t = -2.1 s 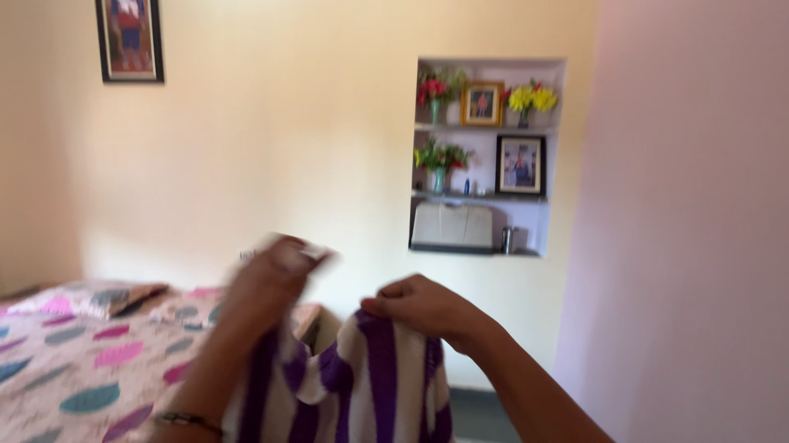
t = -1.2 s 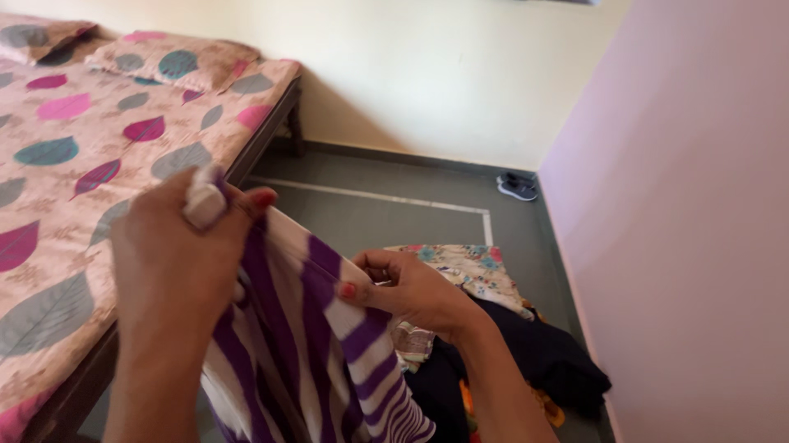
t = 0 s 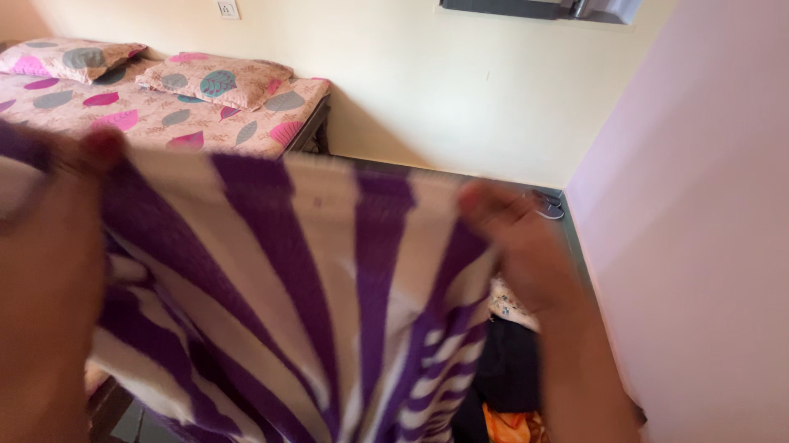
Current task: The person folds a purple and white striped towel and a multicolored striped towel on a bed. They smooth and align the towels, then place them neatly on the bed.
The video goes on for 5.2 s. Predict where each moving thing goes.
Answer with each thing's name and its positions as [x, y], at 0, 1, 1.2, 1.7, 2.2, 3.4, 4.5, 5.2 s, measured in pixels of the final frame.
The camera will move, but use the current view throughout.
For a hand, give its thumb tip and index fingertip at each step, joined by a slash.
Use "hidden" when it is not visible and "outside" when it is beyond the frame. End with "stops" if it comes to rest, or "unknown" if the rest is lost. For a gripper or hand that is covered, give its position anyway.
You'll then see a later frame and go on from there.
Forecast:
purple and white striped towel: [302, 295] [402, 347] [385, 336] [316, 326] [269, 209] [344, 63] outside outside
left hand: [113, 140]/[107, 175] [424, 243]/[395, 263] [358, 197]/[362, 192] [158, 153]/[164, 176] outside/[6, 4] outside outside outside
right hand: [473, 200]/[455, 209] [425, 222]/[422, 239] [414, 226]/[415, 249] [403, 306]/[397, 294] [495, 86]/[505, 131] unknown

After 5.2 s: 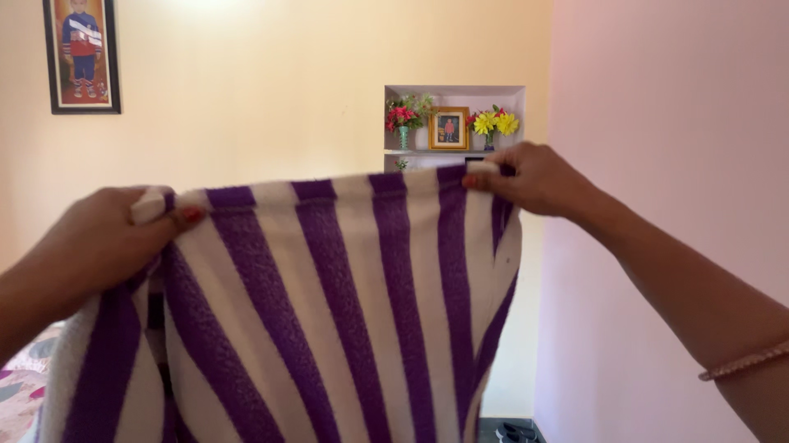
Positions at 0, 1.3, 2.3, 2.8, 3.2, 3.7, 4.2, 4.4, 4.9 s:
purple and white striped towel: [314, 314] outside [334, 414] [388, 305] [470, 269] [356, 262] [337, 289] [337, 313] [324, 313]
left hand: [202, 211]/[176, 245] [177, 363]/[170, 390] [318, 312]/[307, 287] [369, 341]/[361, 343] [296, 403]/[289, 391] [231, 231]/[234, 217] [121, 183]/[120, 166] [106, 209]/[102, 202] [83, 209]/[72, 196]
right hand: [463, 193]/[491, 207] [490, 325]/[492, 327] [345, 305]/[353, 306] [403, 167]/[408, 167] [554, 40]/[552, 44] [615, 176]/[610, 168] [565, 183]/[559, 185] [553, 187]/[551, 186] [531, 194]/[530, 197]

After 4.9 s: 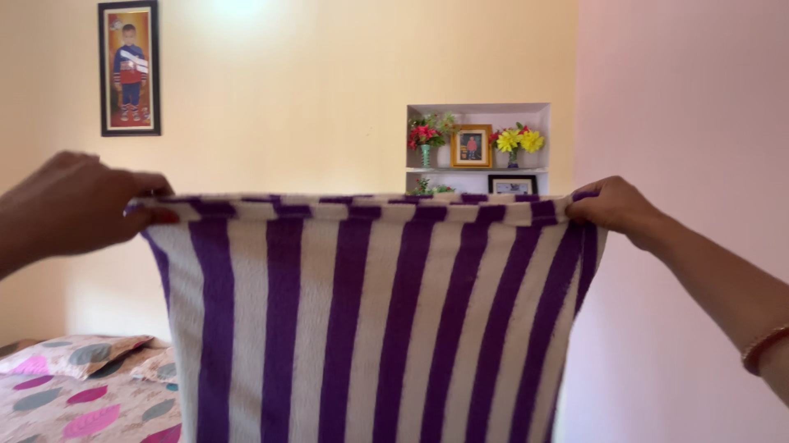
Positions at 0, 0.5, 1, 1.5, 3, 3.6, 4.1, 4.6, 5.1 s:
purple and white striped towel: [370, 326] [336, 296] [165, 296] [118, 310] outside outside [16, 388] [8, 261] [6, 276]
left hand: [162, 221]/[151, 209] [79, 226]/[88, 208] outside outside outside outside outside outside outside
right hand: [572, 215]/[570, 218] [512, 197]/[513, 195] [399, 179]/[404, 182] [314, 200]/[320, 203] [240, 320]/[241, 318] [224, 304]/[224, 305] [203, 316]/[201, 312] [175, 203]/[173, 197] [190, 238]/[186, 233]

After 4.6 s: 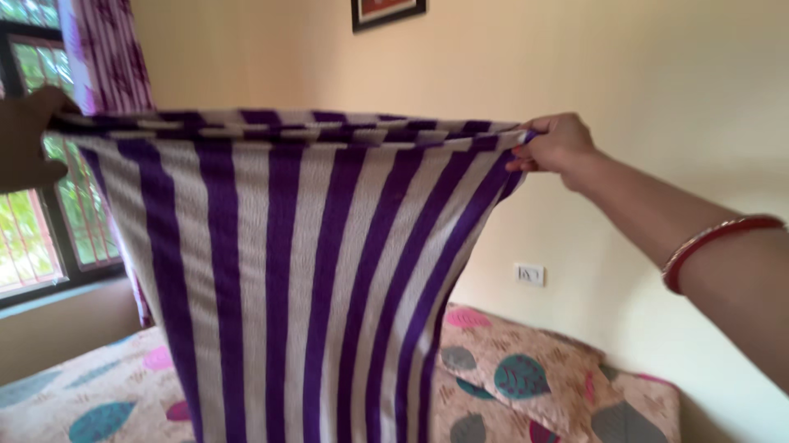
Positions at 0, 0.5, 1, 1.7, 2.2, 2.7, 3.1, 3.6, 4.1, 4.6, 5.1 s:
purple and white striped towel: [296, 277] [303, 348] outside outside outside outside outside outside outside outside outside
left hand: [65, 202]/[71, 161] [27, 308]/[21, 277] unknown
right hand: [520, 157]/[513, 145] [590, 246]/[576, 231] outside outside [394, 367]/[397, 357] outside outside outside outside outside [422, 422]/[396, 430]

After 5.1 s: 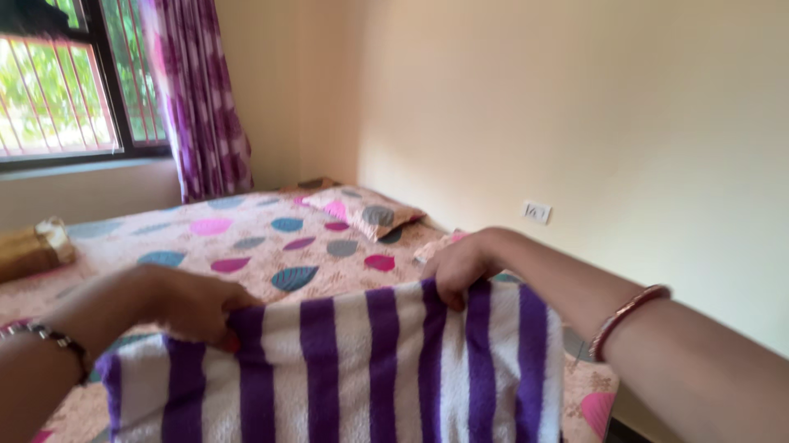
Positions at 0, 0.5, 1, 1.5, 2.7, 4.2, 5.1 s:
purple and white striped towel: [339, 375] [339, 438] outside outside outside outside outside
left hand: [237, 354]/[270, 335] [264, 412]/[288, 399] outside outside outside outside outside
right hand: [459, 306]/[436, 311] [399, 373]/[385, 372] outside outside outside outside outside

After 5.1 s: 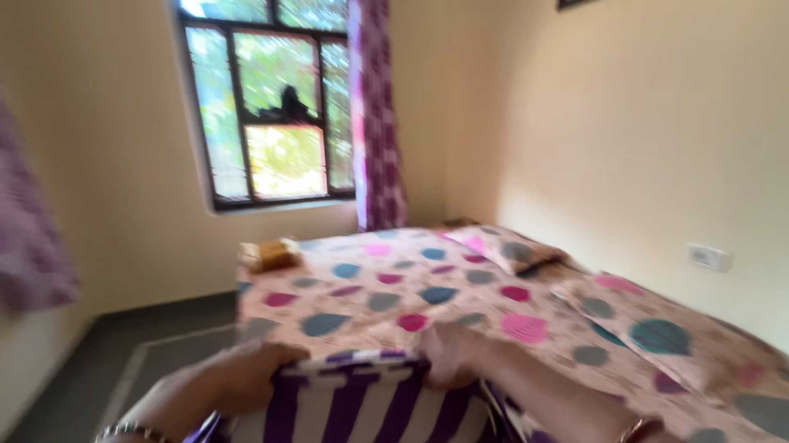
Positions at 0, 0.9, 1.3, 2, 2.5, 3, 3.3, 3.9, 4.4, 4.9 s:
purple and white striped towel: [357, 404] [100, 242] [183, 187] [240, 172] [262, 178] [292, 191] [300, 202] [285, 246] [289, 250] [288, 254]
left hand: [269, 385]/[310, 358] outside/[12, 169] [104, 142]/[140, 147] [203, 148]/[220, 146] [241, 159]/[253, 160] [282, 181]/[290, 182] [293, 196]/[299, 197] [265, 249]/[277, 250] [272, 256]/[287, 250] [262, 257]/[277, 254]
right hand: [432, 381]/[425, 369] [185, 174]/[203, 177] [239, 156]/[237, 153] [261, 153]/[263, 148] [278, 163]/[282, 161] [305, 185]/[308, 184] [309, 200]/[314, 197] [284, 247]/[290, 249] [277, 258]/[287, 251] [269, 262]/[277, 260]

